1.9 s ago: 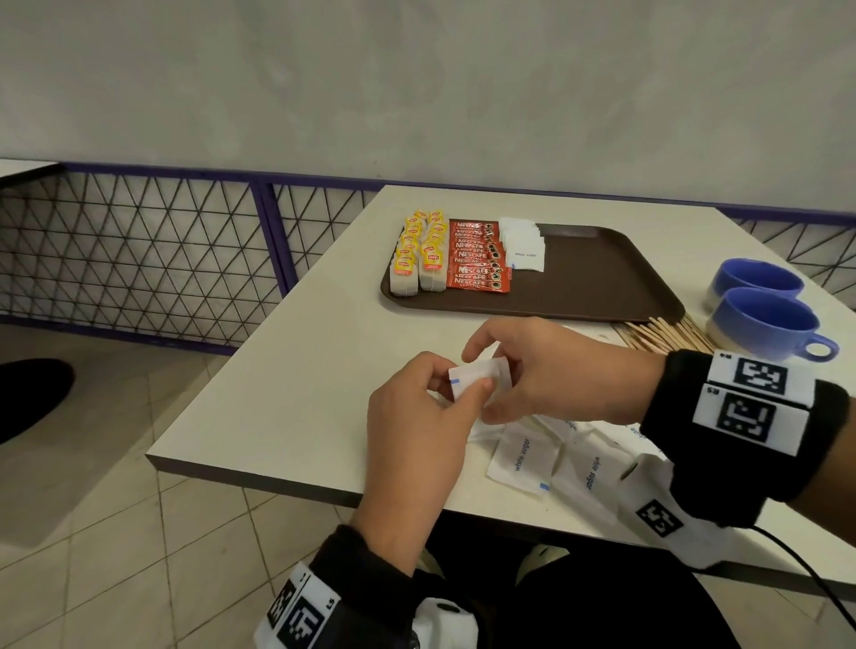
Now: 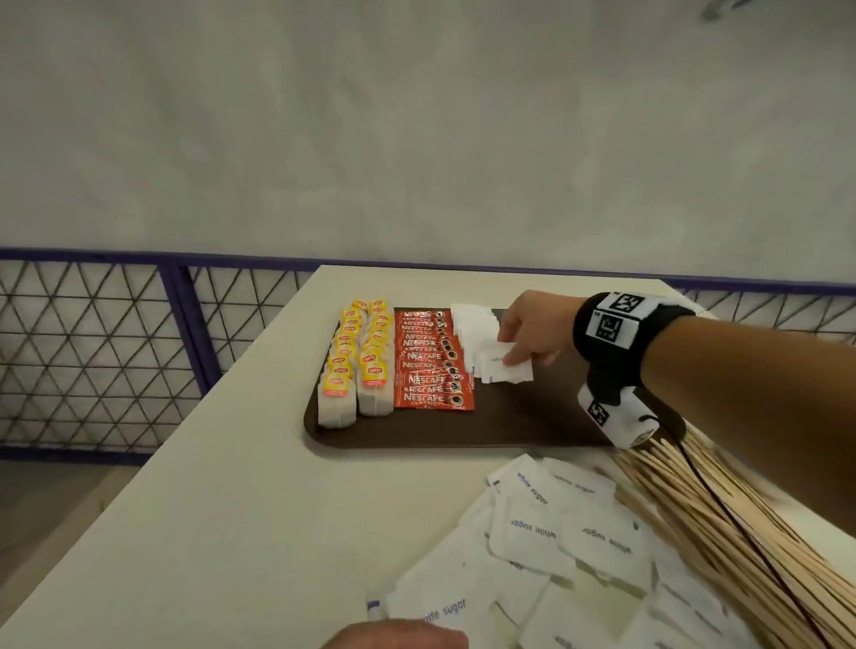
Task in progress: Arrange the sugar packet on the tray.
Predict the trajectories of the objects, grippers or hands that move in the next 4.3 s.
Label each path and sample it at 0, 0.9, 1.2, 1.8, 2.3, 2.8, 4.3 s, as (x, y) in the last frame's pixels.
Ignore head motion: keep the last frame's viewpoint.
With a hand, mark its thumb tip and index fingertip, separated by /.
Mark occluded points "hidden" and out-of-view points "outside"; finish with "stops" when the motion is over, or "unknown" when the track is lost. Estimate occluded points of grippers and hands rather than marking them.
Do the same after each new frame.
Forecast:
white sugar packet: (439, 609) (439, 609) (439, 609) (432, 531) (443, 514) (460, 496) (415, 488)

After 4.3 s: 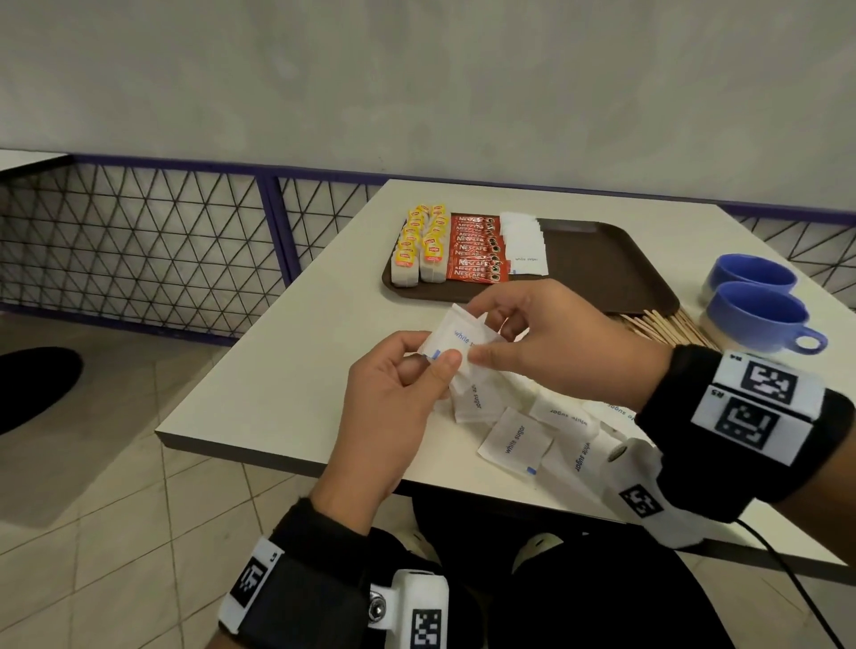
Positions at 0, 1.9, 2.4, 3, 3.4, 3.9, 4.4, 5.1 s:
white sugar packet: (457, 340) hidden hidden hidden (529, 270) stops
white sugar packet: (477, 399) (477, 399) (477, 399) (477, 399) (477, 399) (472, 387) (454, 359) (456, 342)

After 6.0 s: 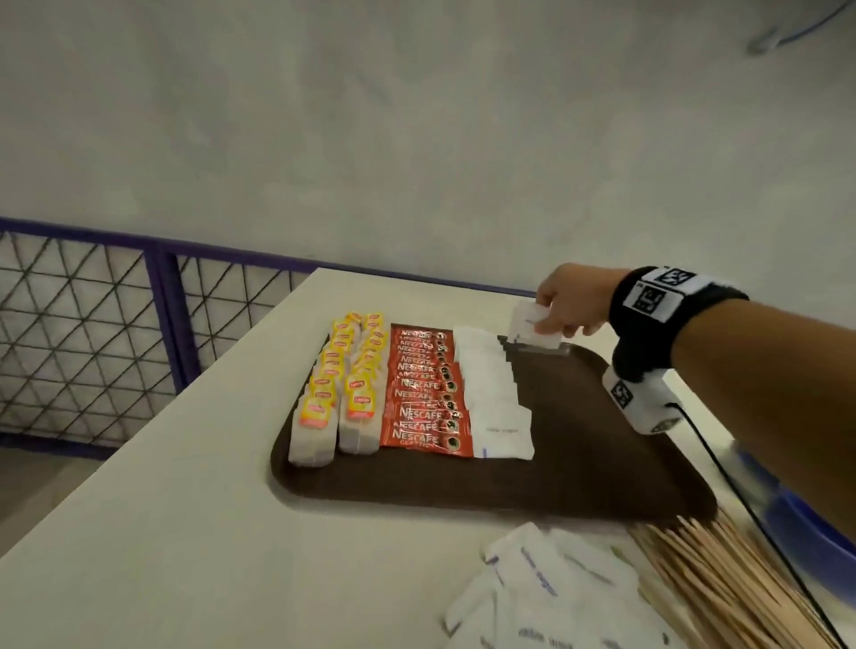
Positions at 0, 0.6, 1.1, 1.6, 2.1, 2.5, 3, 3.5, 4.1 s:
white sugar packet: hidden hidden hidden hidden (535, 630) (513, 618) outside outside outside

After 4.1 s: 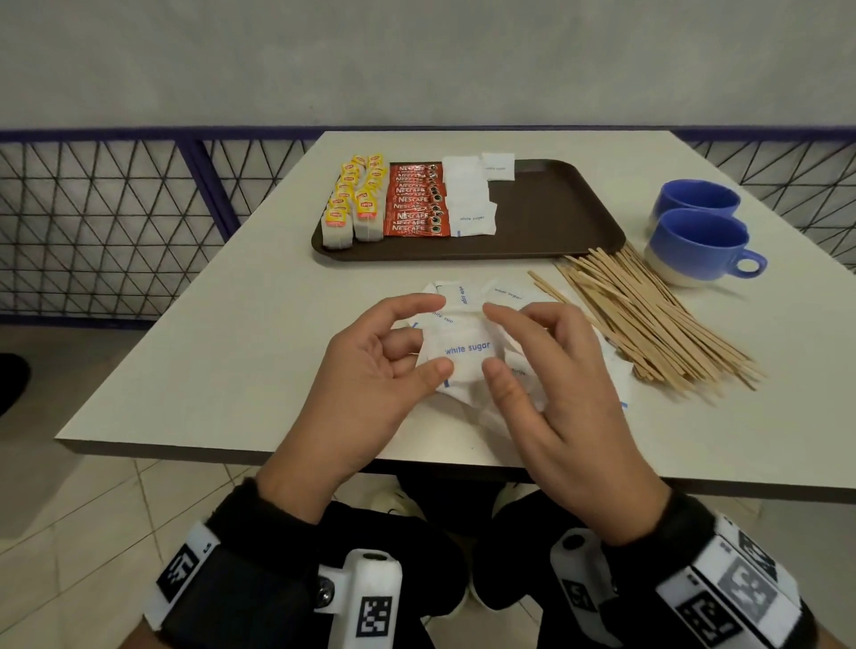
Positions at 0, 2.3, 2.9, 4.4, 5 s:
white sugar packet: (463, 349) hidden hidden hidden (498, 171)

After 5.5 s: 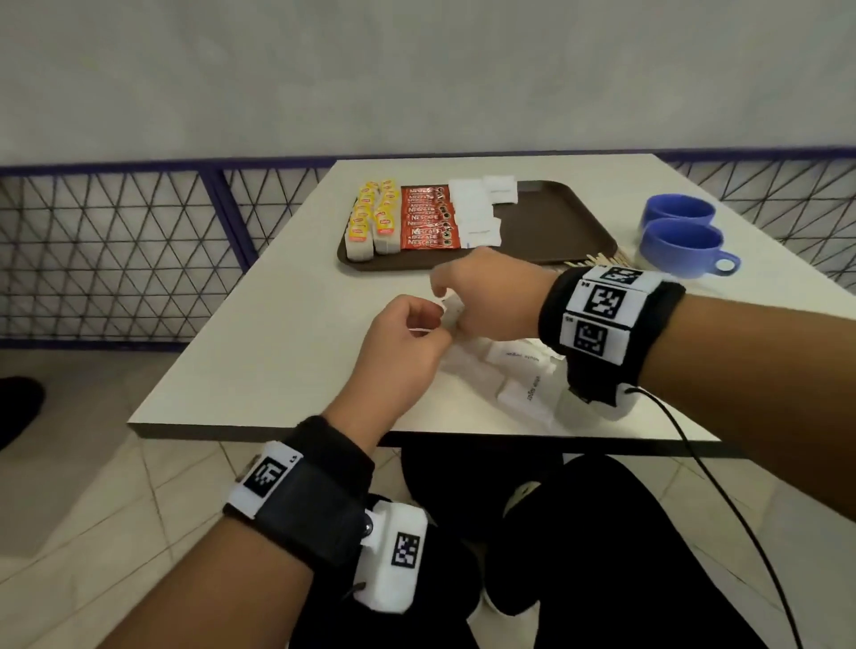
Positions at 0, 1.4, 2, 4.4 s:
white sugar packet: (451, 310) (501, 337) (498, 352) (504, 196)
white sugar packet: hidden (486, 380) (467, 362) hidden
left hand: (450, 327)/(443, 312) (488, 369)/(497, 324) (471, 322)/(494, 331) unknown
right hand: (452, 319)/(441, 296) (514, 339)/(512, 337) (513, 349)/(504, 322) unknown

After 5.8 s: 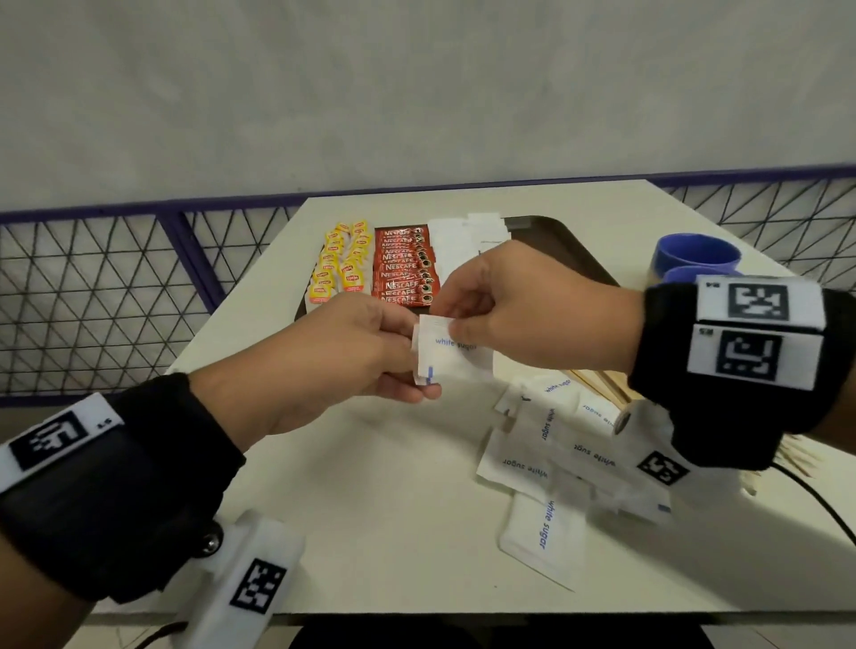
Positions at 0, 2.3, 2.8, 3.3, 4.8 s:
white sugar packet: (452, 349) (496, 244) stops
white sugar packet: (546, 533) hidden hidden hidden (566, 580)
right hand: (452, 327)/(432, 326) (491, 251)/(507, 241) (496, 252)/(509, 242) (491, 236)/(506, 227) (577, 620)/(552, 594)

